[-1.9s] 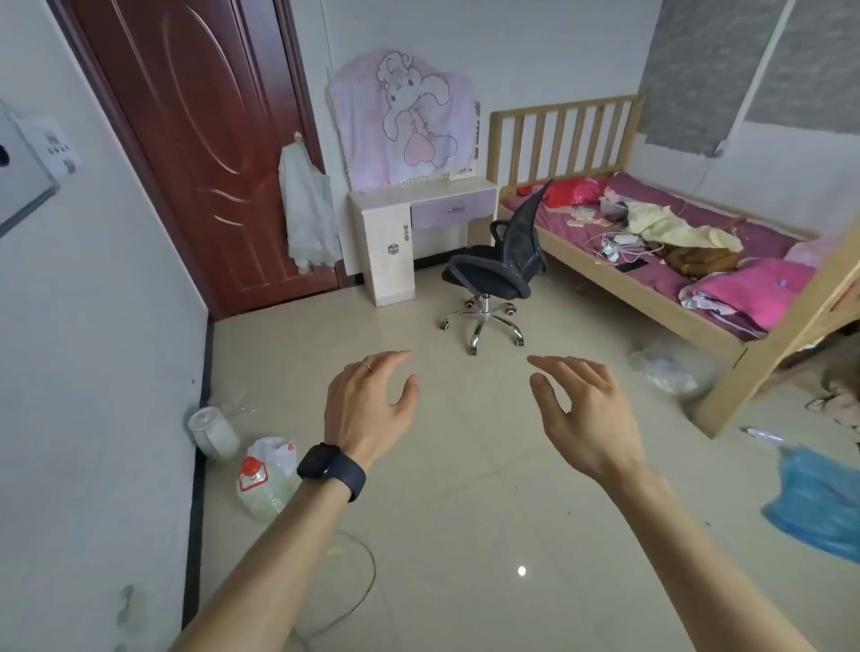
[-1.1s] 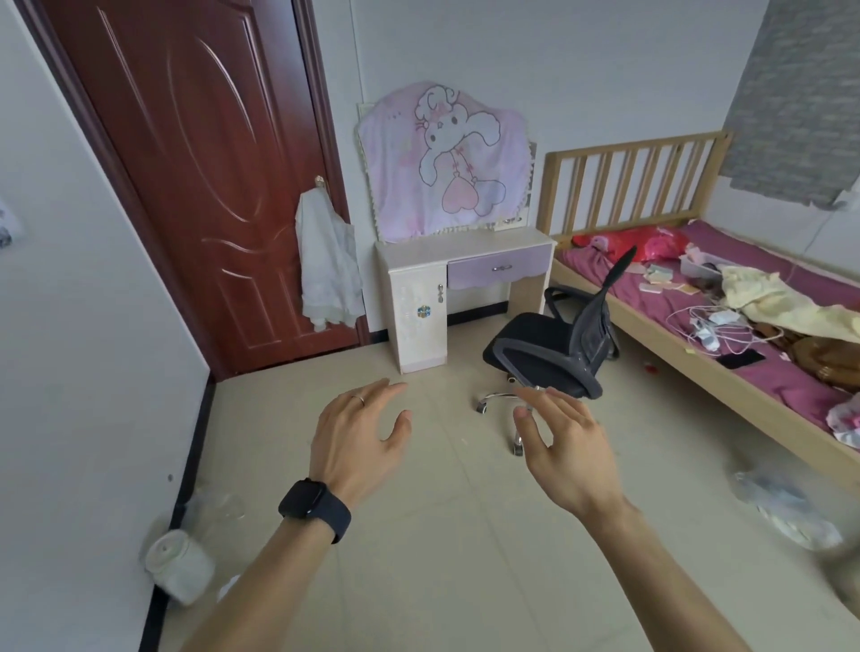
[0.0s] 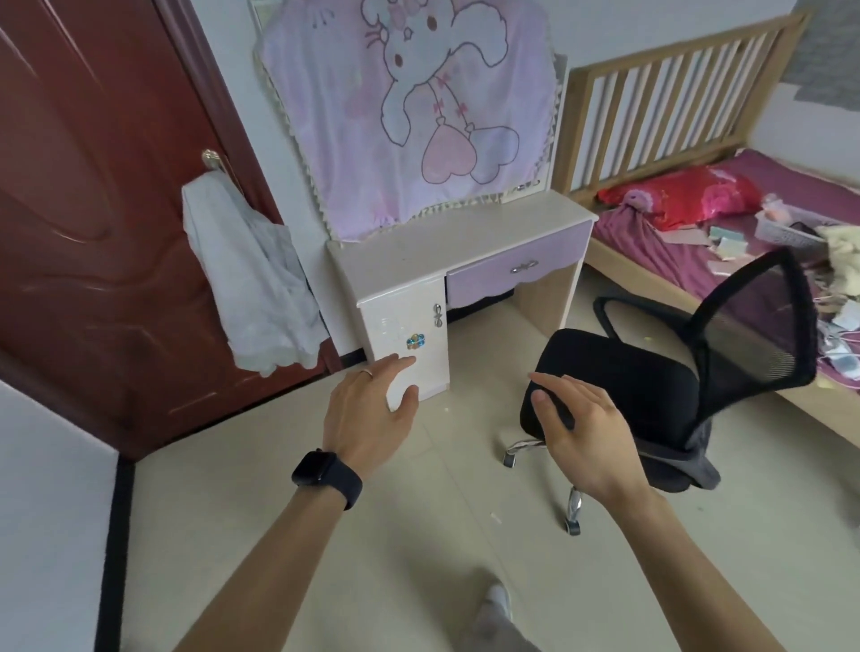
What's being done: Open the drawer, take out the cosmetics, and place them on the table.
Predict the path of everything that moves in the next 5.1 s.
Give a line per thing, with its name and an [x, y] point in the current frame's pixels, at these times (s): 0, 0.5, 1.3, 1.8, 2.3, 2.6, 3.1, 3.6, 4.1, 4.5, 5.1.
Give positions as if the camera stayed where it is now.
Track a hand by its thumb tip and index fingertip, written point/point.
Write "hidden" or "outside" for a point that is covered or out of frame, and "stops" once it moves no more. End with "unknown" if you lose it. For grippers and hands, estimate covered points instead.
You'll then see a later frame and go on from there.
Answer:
lilac-fronted drawer: [520, 266] [520, 266] [520, 266] [523, 264] [527, 260] [532, 269] [531, 270] [530, 277] [531, 276] [541, 291] [538, 292]
left hand: [411, 391]/[411, 360] [431, 282]/[436, 269] [466, 239]/[470, 234] [470, 247]/[471, 240] [469, 247]/[471, 240] [469, 247]/[472, 240] [469, 247]/[471, 241] [470, 246]/[472, 240] [491, 266]/[499, 264] [492, 292]/[511, 289] [492, 288]/[504, 289]
right hand: [541, 395]/[531, 378] [498, 287]/[496, 283] [497, 251]/[500, 253] [511, 260]/[509, 266] [517, 259]/[517, 257] [523, 257]/[521, 266] [496, 269]/[522, 268] [500, 272]/[526, 271] [502, 270]/[529, 271] [513, 286]/[540, 286] [509, 285]/[537, 285]

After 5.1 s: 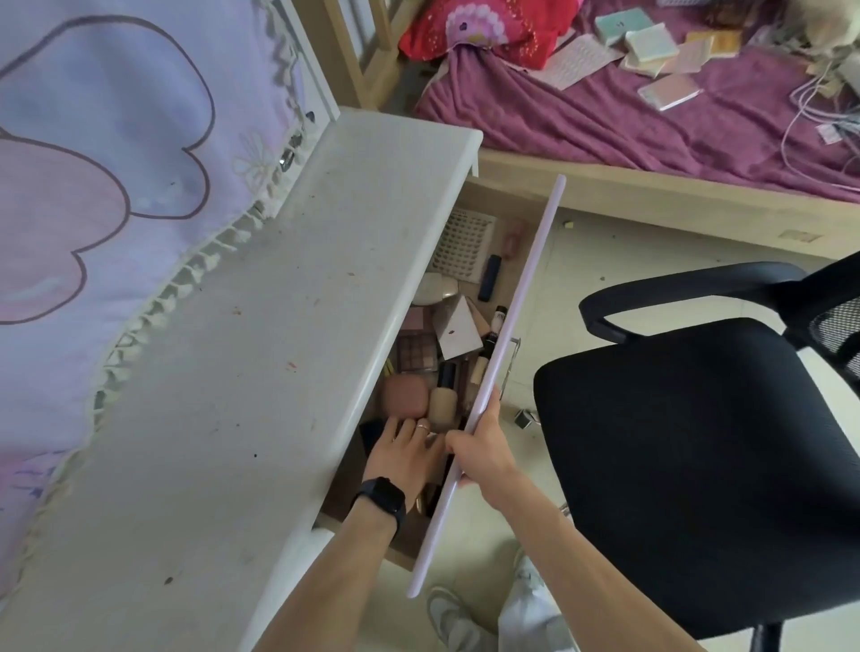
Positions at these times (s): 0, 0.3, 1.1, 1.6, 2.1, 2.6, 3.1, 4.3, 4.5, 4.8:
lilac-fronted drawer: [484, 366] [477, 355] [496, 367] [488, 346] [493, 384] stops
clear square blush compact: [398, 454] [402, 463] [410, 455] [389, 397] [280, 427] [128, 537] [37, 640] [61, 550] outside [17, 642]
mauve rectangular makeup case: [457, 327] [457, 327] [457, 327] [457, 327] [445, 321] [316, 447] [52, 558] [74, 528] stops
left hand: [414, 452]/[432, 424] [382, 452]/[395, 418] [388, 500]/[386, 445] [415, 411]/[379, 378] [296, 432]/[251, 403] [146, 558]/[101, 538] outside/[17, 639] [65, 573]/[29, 529] outside/[11, 642] outside/[13, 643]
right hand: [452, 443]/[494, 383] [443, 434]/[478, 376] [464, 450]/[474, 411] [474, 377]/[490, 334] [434, 355]/[468, 304] [296, 482]/[338, 375] [7, 584]/[86, 512] [227, 541]/[236, 487] [225, 542]/[235, 486] [220, 540]/[231, 482]

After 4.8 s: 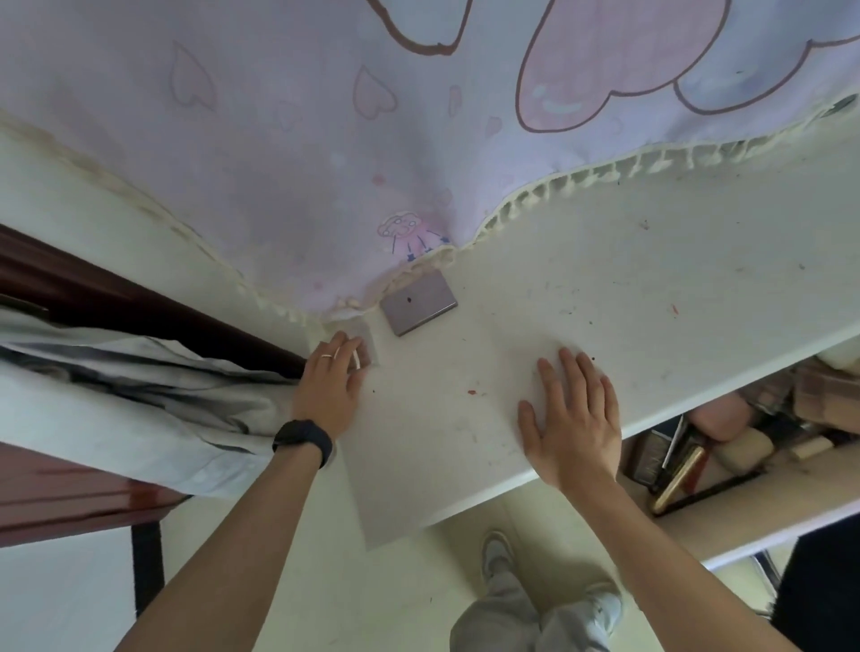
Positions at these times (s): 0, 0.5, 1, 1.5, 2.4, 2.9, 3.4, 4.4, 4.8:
rounded pink compact: [722, 415] [722, 415] [722, 415] [733, 428] [755, 455] [481, 437] [382, 400] [378, 395] [356, 399]
tan contour palette: [828, 397] [828, 397] [828, 397] [828, 397] [826, 414] [613, 443] [421, 372] [425, 366] [452, 361]
left hand: [357, 371]/[354, 345] [378, 384]/[379, 345] [729, 515]/[751, 477] [718, 440]/[756, 406] [806, 489]/[761, 427] [517, 459]/[475, 406] [392, 423]/[369, 372] [397, 421]/[366, 370] [547, 475]/[545, 437]
right hand: [529, 399]/[551, 361] [527, 399]/[545, 357] [795, 605]/[805, 580] outside [830, 455]/[842, 398] [592, 495]/[598, 445] [426, 406]/[410, 340] [449, 400]/[418, 336] [658, 500]/[652, 469]

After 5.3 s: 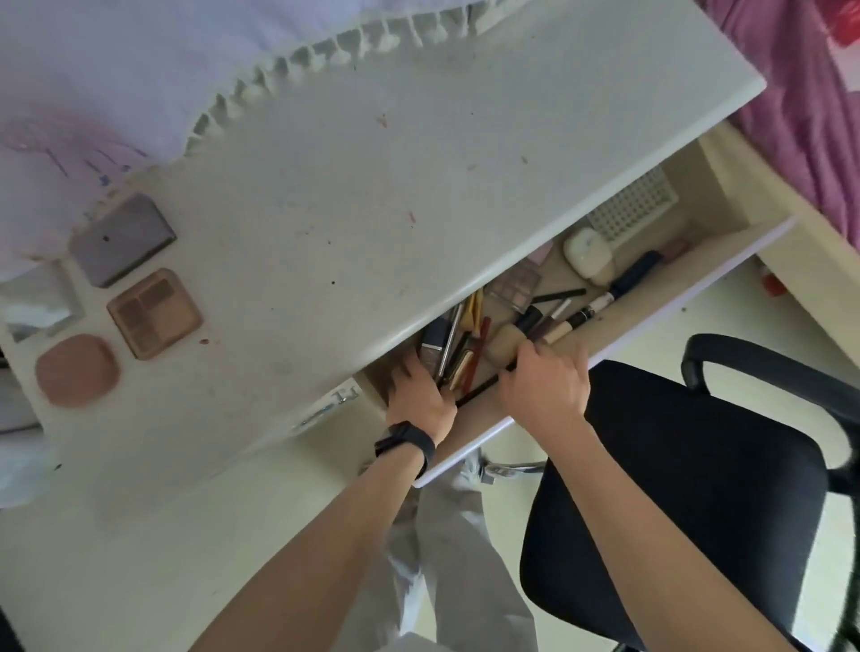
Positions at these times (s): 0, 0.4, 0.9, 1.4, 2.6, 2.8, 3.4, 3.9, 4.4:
square foundation bottle with black cap: [431, 345] [438, 351] [451, 369] [262, 242] [208, 101] [202, 106] [190, 100] stops
round beige foundation bottle: [511, 337] [516, 331] [522, 331] [433, 285] [241, 152] [241, 155] [230, 158] stops
nine-pan eyeshadow palette: [513, 284] [513, 284] [513, 284] [513, 284] [513, 284] [513, 284] [513, 284] [513, 284] [532, 316]
left hand: [444, 389]/[411, 349] [446, 385]/[420, 356] [461, 406]/[437, 379] [303, 261]/[275, 245] [219, 143]/[216, 130] [219, 149]/[213, 136] [194, 175]/[190, 139] [424, 369]/[438, 344] [475, 387]/[444, 363]
right hand: [512, 369]/[522, 368] [503, 332]/[533, 334] [512, 329]/[537, 333] [413, 299]/[430, 292] [238, 185]/[248, 155] [238, 190]/[248, 157] [246, 202]/[256, 141] [495, 366]/[488, 354] [529, 350]/[545, 322]

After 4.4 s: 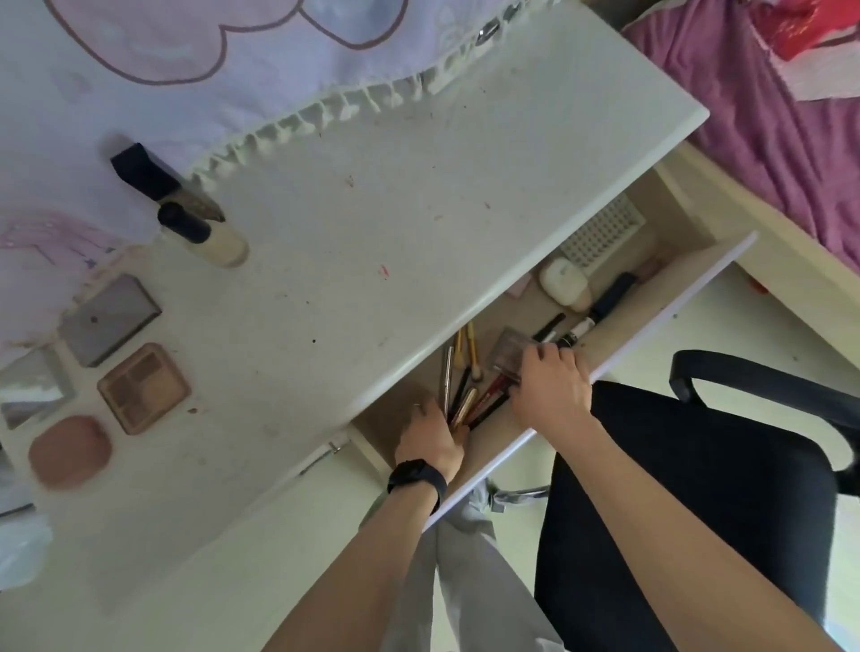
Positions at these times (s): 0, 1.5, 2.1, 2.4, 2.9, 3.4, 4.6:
nine-pan eyeshadow palette: [512, 352] [363, 372] [197, 339] [202, 337] [213, 332] stops
gold and silver makeup tubes: [454, 394] [290, 449] [118, 429] [136, 403] [254, 389] [402, 334] [266, 177]
left hand: [465, 425]/[434, 403] [272, 476]/[283, 492] [112, 442]/[139, 432] [131, 417]/[155, 406] [256, 398]/[272, 402] [400, 360]/[405, 378] [320, 300]/[286, 252]
right hand: [515, 384]/[528, 354] [346, 420]/[358, 340] [226, 348]/[174, 307] [236, 352]/[176, 303] [247, 380]/[251, 388] [389, 325]/[385, 331] [265, 203]/[283, 181]

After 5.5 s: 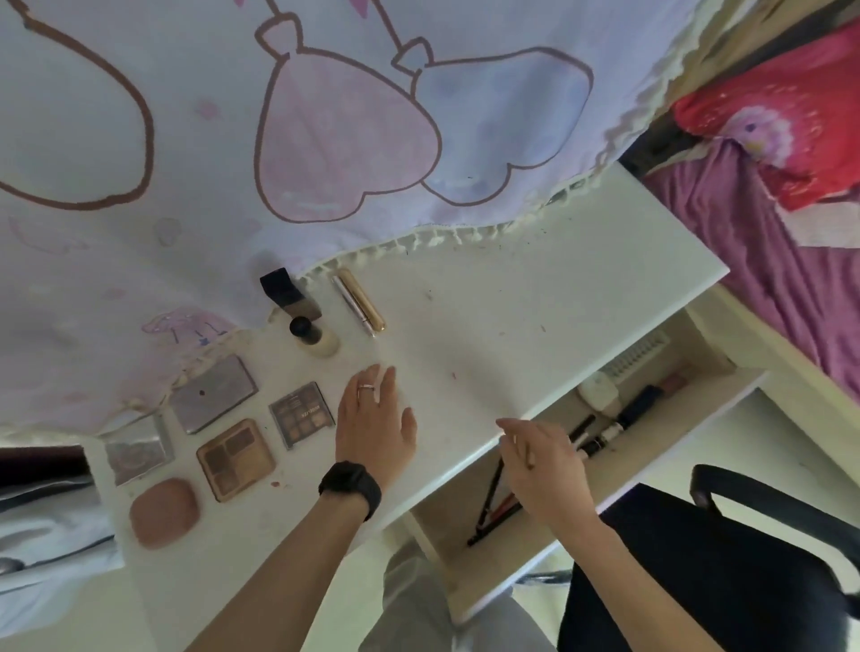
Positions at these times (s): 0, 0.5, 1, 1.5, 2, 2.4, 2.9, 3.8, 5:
yellow makeup brushes: [520, 437] [520, 437] [529, 424] [548, 460] [545, 518] [391, 494] [324, 454] [331, 484] [331, 484]
red and black makeup pencils: [493, 504] [506, 486] [504, 490] [501, 500] [453, 523] [325, 531] [292, 530] [365, 501] [396, 297]
left hand: [410, 410]/[391, 368] [506, 510]/[481, 484] [483, 498]/[483, 488] [477, 508]/[481, 499] [456, 538]/[460, 539] [333, 536]/[329, 528] [300, 533]/[295, 527] [366, 506]/[364, 491] [408, 406]/[370, 354]
right hand: [505, 439]/[497, 422] [570, 492]/[568, 482] [528, 444]/[542, 431] [529, 484]/[527, 488] [519, 536]/[517, 513] [398, 497]/[403, 487] [362, 465]/[375, 444] [367, 478]/[370, 476] [402, 308]/[400, 294]

